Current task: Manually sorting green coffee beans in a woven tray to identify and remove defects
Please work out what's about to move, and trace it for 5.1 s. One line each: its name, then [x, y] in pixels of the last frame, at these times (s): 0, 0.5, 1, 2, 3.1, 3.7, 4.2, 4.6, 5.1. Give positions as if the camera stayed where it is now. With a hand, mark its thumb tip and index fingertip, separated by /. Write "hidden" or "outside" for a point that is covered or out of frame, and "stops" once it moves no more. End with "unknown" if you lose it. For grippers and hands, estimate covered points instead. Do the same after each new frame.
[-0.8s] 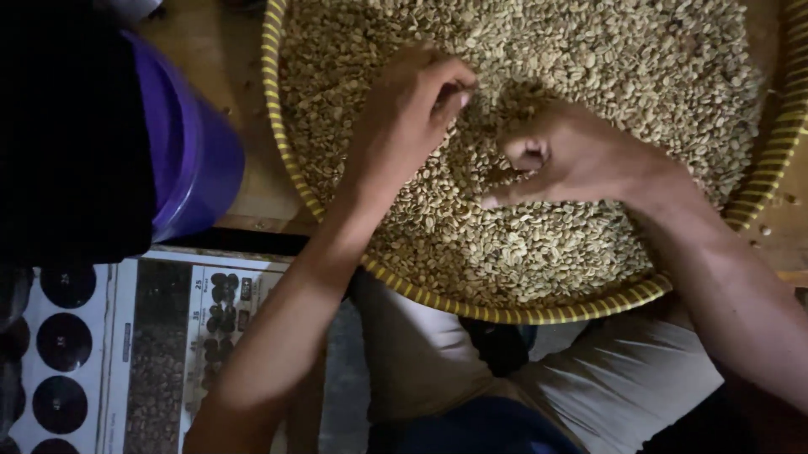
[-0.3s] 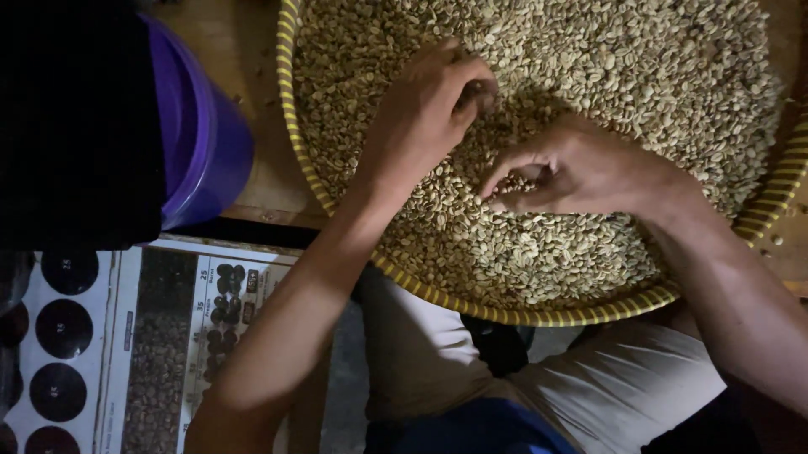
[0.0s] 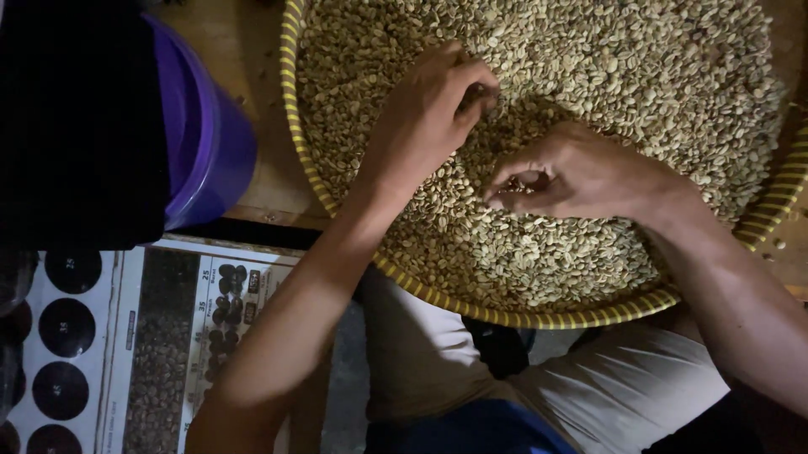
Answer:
left hand: [484, 105]/[485, 89] [504, 153]/[519, 123] [502, 110]/[494, 81] [493, 107]/[484, 81] [497, 105]/[499, 84] [478, 88]/[485, 71] [482, 92]/[480, 74] [487, 103]/[486, 91] [496, 139]/[495, 119]
right hand: [502, 211]/[490, 205] [609, 45]/[610, 90] [556, 129]/[537, 120] [507, 203]/[488, 190] [549, 99]/[543, 119] [531, 131]/[508, 121] [497, 145]/[494, 133] [569, 73]/[561, 115] [569, 63]/[581, 117]

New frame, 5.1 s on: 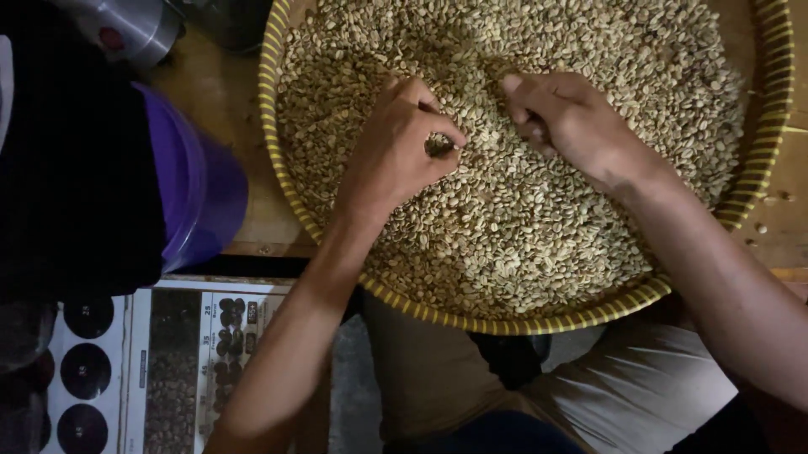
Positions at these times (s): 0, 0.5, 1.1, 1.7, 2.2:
small green coffee bean: [461, 148] [475, 122] hidden hidden hidden
left hand: [461, 157]/[458, 139] [472, 128]/[458, 120] [556, 269]/[563, 170] [443, 105]/[446, 87] [453, 105]/[446, 90]
right hand: [511, 84]/[529, 132] [479, 141]/[491, 147] [590, 21]/[592, 79] [505, 169]/[506, 160] [509, 129]/[512, 126]

